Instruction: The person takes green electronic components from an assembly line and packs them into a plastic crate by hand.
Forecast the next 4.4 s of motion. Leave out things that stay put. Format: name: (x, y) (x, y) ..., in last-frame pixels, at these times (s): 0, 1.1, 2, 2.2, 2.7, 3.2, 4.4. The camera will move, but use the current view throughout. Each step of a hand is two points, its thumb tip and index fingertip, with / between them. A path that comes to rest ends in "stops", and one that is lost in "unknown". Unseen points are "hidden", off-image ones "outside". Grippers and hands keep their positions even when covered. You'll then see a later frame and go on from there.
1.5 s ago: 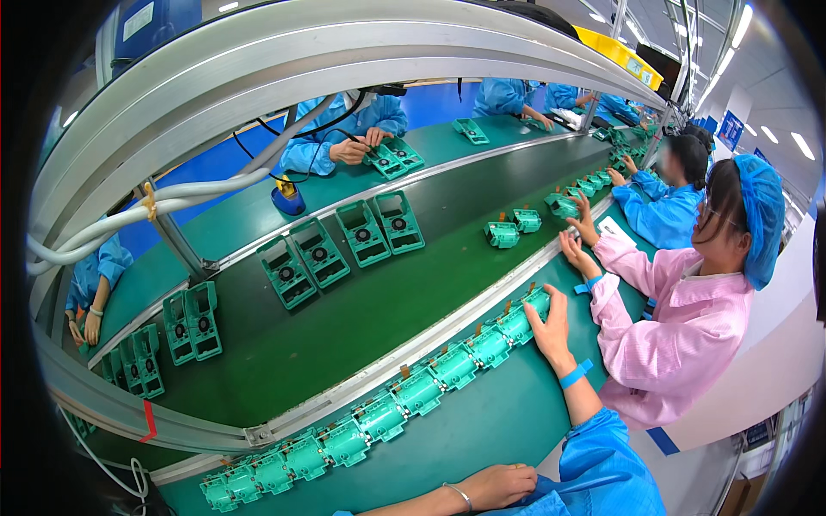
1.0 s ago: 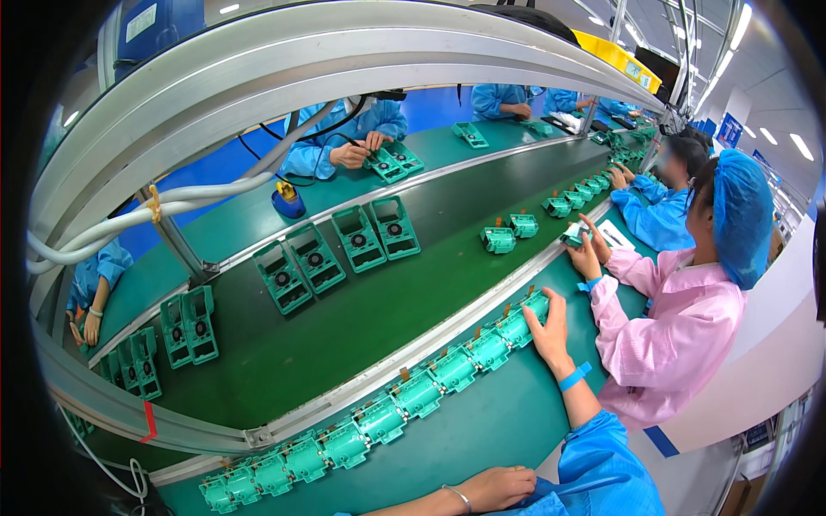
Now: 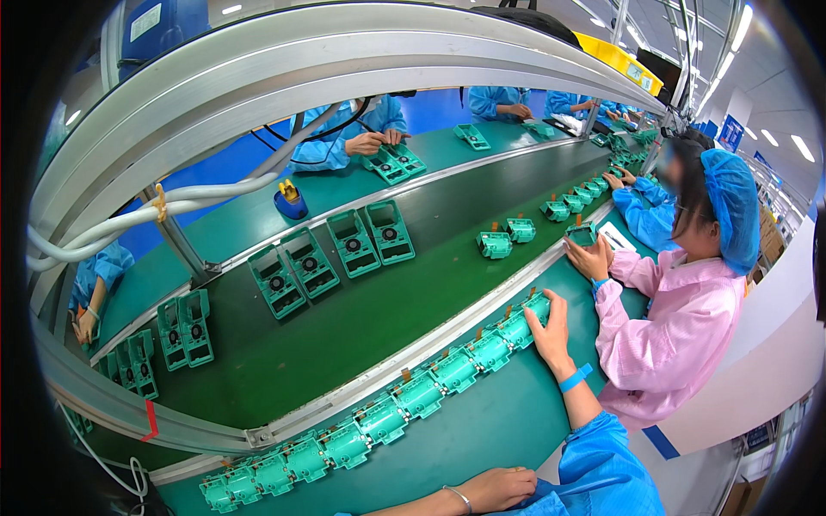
left hand: (526, 495)/(527, 493) (526, 497)/(530, 491) (524, 498)/(528, 491) (525, 497)/(528, 491) (524, 497)/(526, 491) (524, 498)/(527, 491) (542, 477)/(538, 469)

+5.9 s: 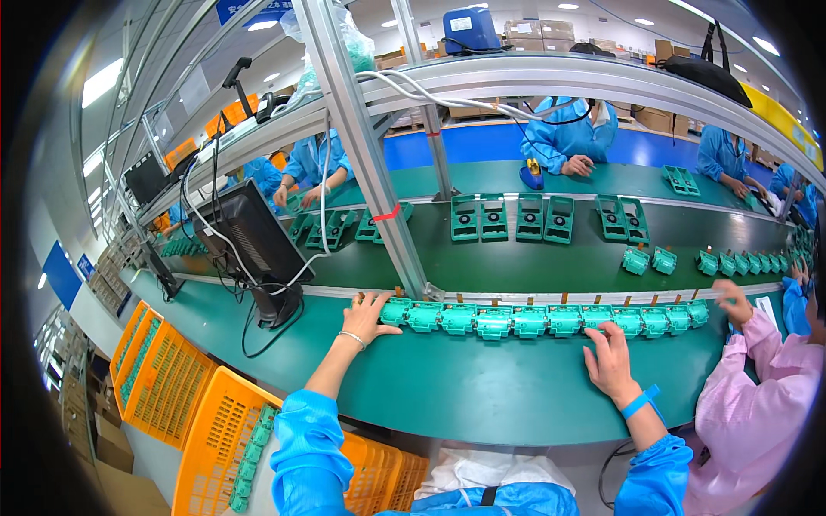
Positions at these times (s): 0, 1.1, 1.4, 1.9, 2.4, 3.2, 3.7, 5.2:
green plastic component: (369, 310) (252, 459) (256, 459) (261, 459) hidden hidden hidden hidden
green plastic component: (396, 312) (265, 444) (269, 445) (272, 444) hidden hidden hidden hidden
green plastic component: (426, 316) (426, 316) (426, 316) (426, 316) (426, 316) (405, 322) (224, 419) hidden
green plastic component: (460, 319) (460, 319) (460, 319) (460, 319) (460, 319) (438, 325) (241, 406) hidden
left hand: (400, 335)/(388, 294) (283, 457)/(254, 449) (287, 456)/(257, 448) (279, 471)/(252, 449) (350, 361)/(346, 335) (435, 349)/(426, 309) (256, 423)/(229, 401) (292, 393)/(282, 371)
right hand: (588, 349)/(589, 330) (602, 348)/(598, 331) (604, 347)/(602, 330) (605, 352)/(602, 335) (588, 359)/(586, 342) (589, 359)/(585, 344) (607, 352)/(602, 337) (583, 358)/(579, 343)

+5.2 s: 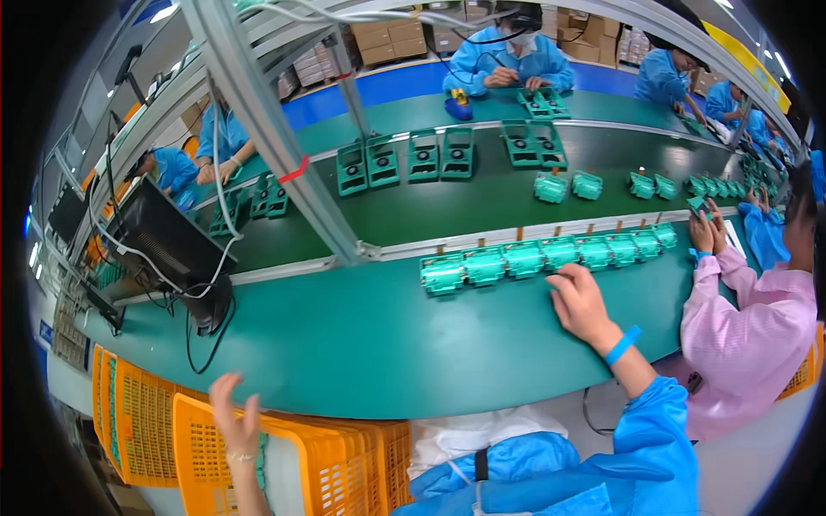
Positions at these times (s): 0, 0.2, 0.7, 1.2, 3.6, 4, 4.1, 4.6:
green plastic component: (443, 275) (443, 275) (457, 265) (287, 331) hidden hidden hidden hidden
green plastic component: (484, 267) (484, 267) (496, 264) (320, 322) hidden hidden hidden hidden
left hand: (256, 397)/(237, 377) (452, 313)/(444, 265) (491, 290)/(491, 245) (331, 354)/(303, 301) unknown
right hand: (558, 294)/(552, 279) (568, 298)/(560, 285) (570, 295)/(563, 281) (576, 297)/(566, 283) (559, 305)/(555, 292) (565, 303)/(561, 288) (565, 302)/(561, 287) (586, 281)/(597, 260)

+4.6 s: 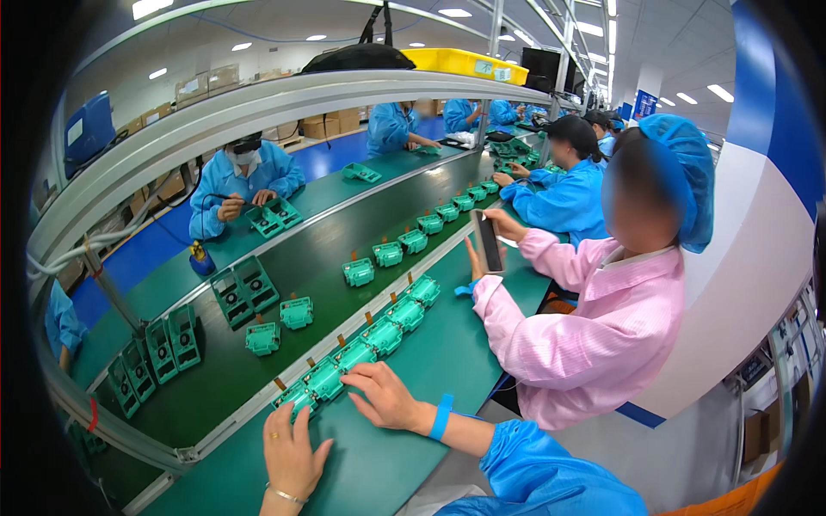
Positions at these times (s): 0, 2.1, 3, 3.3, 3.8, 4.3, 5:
right hand: (354, 395)/(344, 377) (347, 422)/(326, 417) (372, 373)/(354, 367) (372, 374)/(355, 368) (373, 376)/(357, 371) (380, 386)/(362, 380) (369, 410)/(352, 404)

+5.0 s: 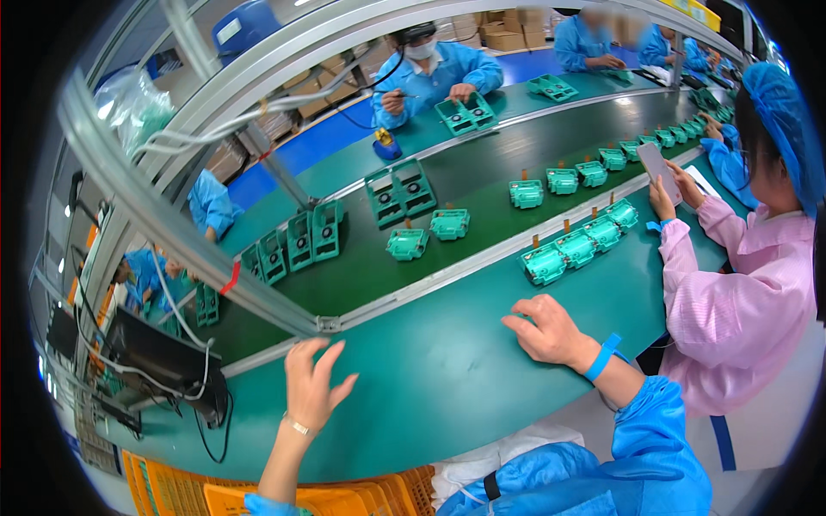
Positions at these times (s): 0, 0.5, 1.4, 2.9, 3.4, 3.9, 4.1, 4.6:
green plastic component: (408, 244) (408, 245) (405, 230) hidden hidden hidden hidden (479, 286)
green plastic component: (449, 224) (449, 224) (442, 227) (435, 230) (470, 259) (500, 276) (508, 275) (516, 275)
left hand: (349, 378)/(337, 347) (408, 271)/(406, 227) (432, 255)/(420, 219) (435, 254)/(415, 224) (460, 289)/(448, 247) (492, 303)/(479, 261) (497, 302)/(484, 258) (488, 319)/(489, 266)

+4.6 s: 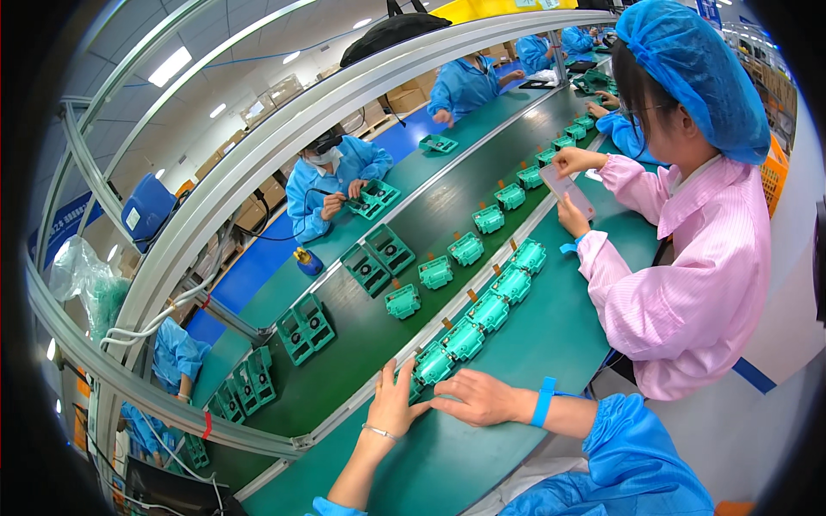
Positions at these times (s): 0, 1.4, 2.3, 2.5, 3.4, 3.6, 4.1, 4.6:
green plastic component: (462, 339) (469, 332) (469, 332) (469, 332) (469, 332) (466, 332) (493, 305) (464, 338)
green plastic component: (489, 312) (493, 305) (493, 305) (493, 305) (493, 305) (491, 305) (513, 279) (487, 311)
green plastic component: (512, 284) (515, 280) (515, 280) (515, 280) (515, 280) (512, 278) (532, 253) (507, 282)
green plastic component: (405, 383) (409, 377) (409, 377) (409, 377) (409, 377) (408, 375) (440, 355) (409, 387)
green plastic component: (432, 364) (439, 355) (439, 355) (439, 355) (439, 355) (438, 354) (470, 331) (438, 364)
green plastic component: (403, 302) (404, 285) (344, 357) (334, 409) (348, 409) (349, 411) (352, 411) (321, 437)
green plastic component: (435, 272) (430, 278) (362, 343) (358, 395) (375, 394) (379, 395) (383, 396) (351, 425)
left hand: (430, 405)/(410, 360) (438, 303)/(418, 270) (369, 373)/(342, 346) (370, 417)/(340, 392) (397, 411)/(368, 385) (397, 414)/(368, 387) (398, 417)/(366, 389) (368, 448)/(338, 417)
right hand: (451, 408)/(432, 401) (463, 405)/(446, 397) (461, 394)/(445, 384) (461, 393)/(444, 385) (506, 301)/(508, 278) (520, 272)/(532, 242) (529, 256)/(544, 237) (507, 277)/(520, 261)

